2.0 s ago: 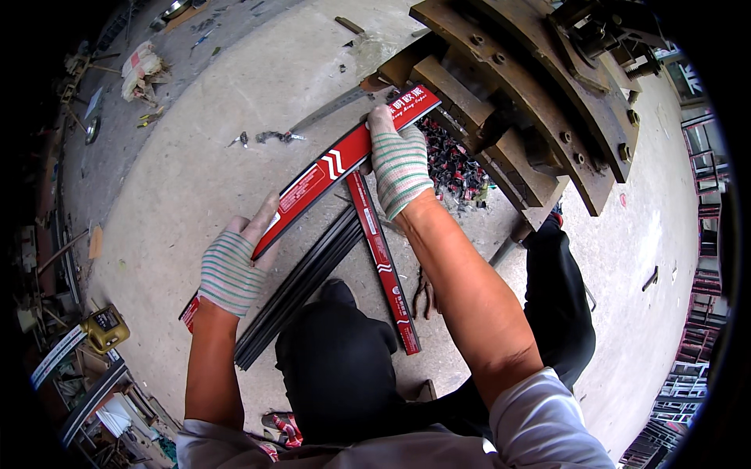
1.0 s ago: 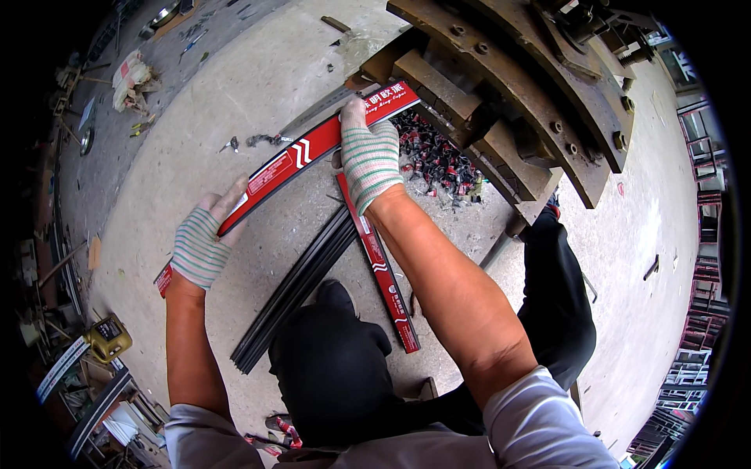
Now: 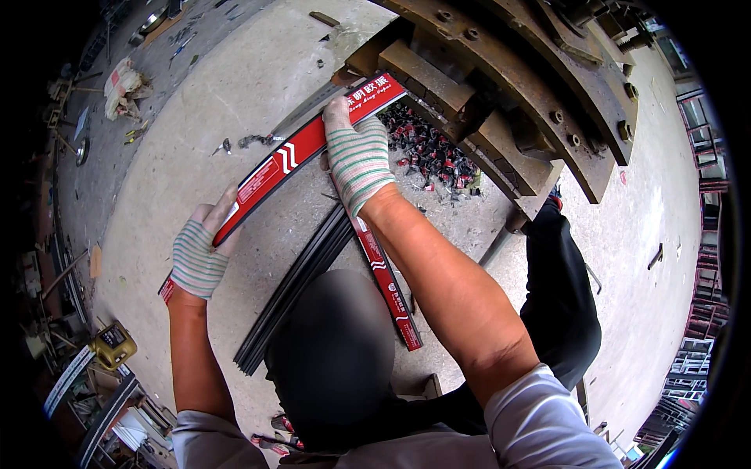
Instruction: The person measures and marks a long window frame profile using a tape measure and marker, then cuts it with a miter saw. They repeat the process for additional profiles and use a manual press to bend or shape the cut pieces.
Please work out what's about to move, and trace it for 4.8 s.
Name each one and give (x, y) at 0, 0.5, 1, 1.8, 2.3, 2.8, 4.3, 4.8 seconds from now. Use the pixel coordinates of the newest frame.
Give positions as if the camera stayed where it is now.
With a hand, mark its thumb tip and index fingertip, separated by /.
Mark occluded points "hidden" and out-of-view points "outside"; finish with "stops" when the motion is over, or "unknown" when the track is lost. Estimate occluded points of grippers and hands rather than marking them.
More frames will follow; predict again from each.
window frame profile with red printed film: (272, 168) (268, 167) (261, 166) (283, 175) (289, 168) (292, 168) (318, 187) (318, 188)
left hand: (232, 230)/(233, 187) (216, 239)/(220, 187) (205, 240)/(211, 184) (247, 229)/(246, 192) (258, 216)/(254, 180) (264, 216)/(259, 180) (300, 241)/(288, 205) (299, 242)/(286, 206)
right hand: (330, 101)/(326, 120) (340, 89)/(331, 116) (342, 84)/(334, 116) (335, 104)/(329, 131) (331, 105)/(329, 122) (333, 107)/(338, 119) (349, 116)/(355, 128) (348, 114)/(352, 129)

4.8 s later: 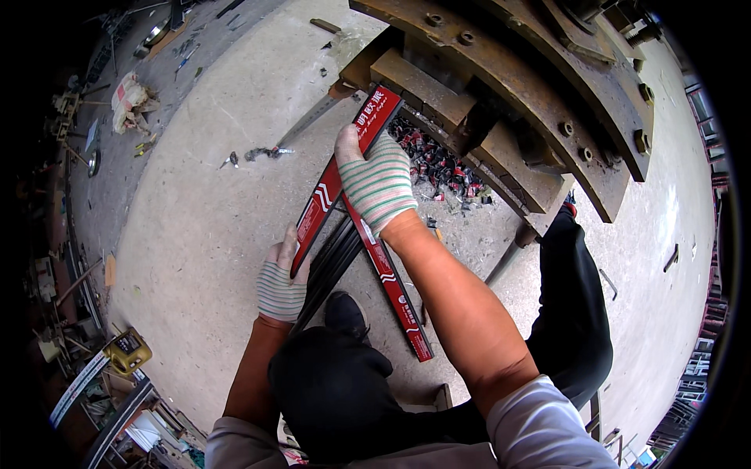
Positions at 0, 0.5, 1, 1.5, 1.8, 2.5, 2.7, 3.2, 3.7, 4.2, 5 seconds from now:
window frame profile with red printed film: (320, 205) (309, 209) (296, 209) (293, 209) (296, 214) (302, 211) (300, 214) (315, 221) (314, 223) (331, 233) (316, 228)
left hand: (305, 258)/(290, 224) (289, 271)/(273, 230) (270, 285)/(253, 236) (265, 283)/(252, 234) (266, 289)/(253, 237) (271, 287)/(258, 237) (270, 294)/(255, 242) (290, 295)/(275, 248) (291, 308)/(269, 256) (316, 319)/(291, 269) (293, 321)/(272, 265)
right hand: (346, 130)/(352, 144) (343, 124)/(347, 145) (342, 118)/(342, 147) (339, 116)/(339, 147) (343, 115)/(341, 147) (346, 114)/(345, 141) (343, 115)/(343, 146) (347, 119)/(352, 145) (344, 118)/(350, 148) (348, 120)/(354, 151) (352, 117)/(352, 148)

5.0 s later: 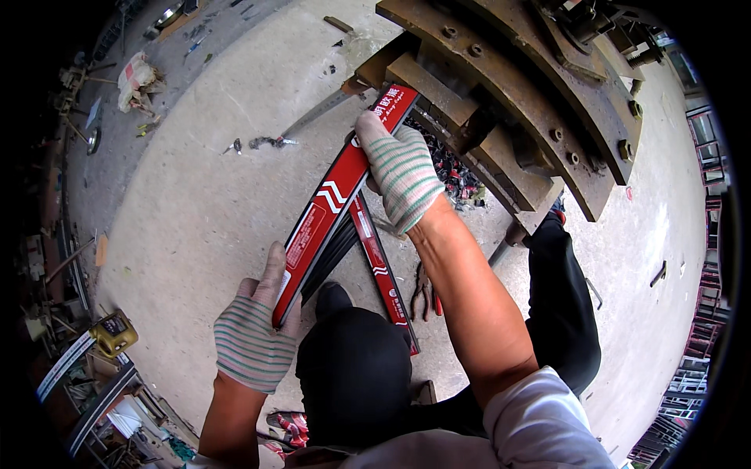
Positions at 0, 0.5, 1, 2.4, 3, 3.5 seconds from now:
window frame profile with red printed film: (322, 211) (314, 207) (305, 200) (296, 191) (295, 194) (301, 196)
left hand: (291, 301)/(275, 244) (282, 287)/(270, 234) (275, 275)/(264, 228) (265, 259)/(257, 217) (262, 263)/(256, 213) (265, 265)/(257, 212)
right hand: (364, 111)/(359, 140) (358, 116)/(354, 139) (363, 110)/(358, 139) (357, 105)/(343, 138) (351, 109)/(348, 138) (354, 108)/(354, 139)

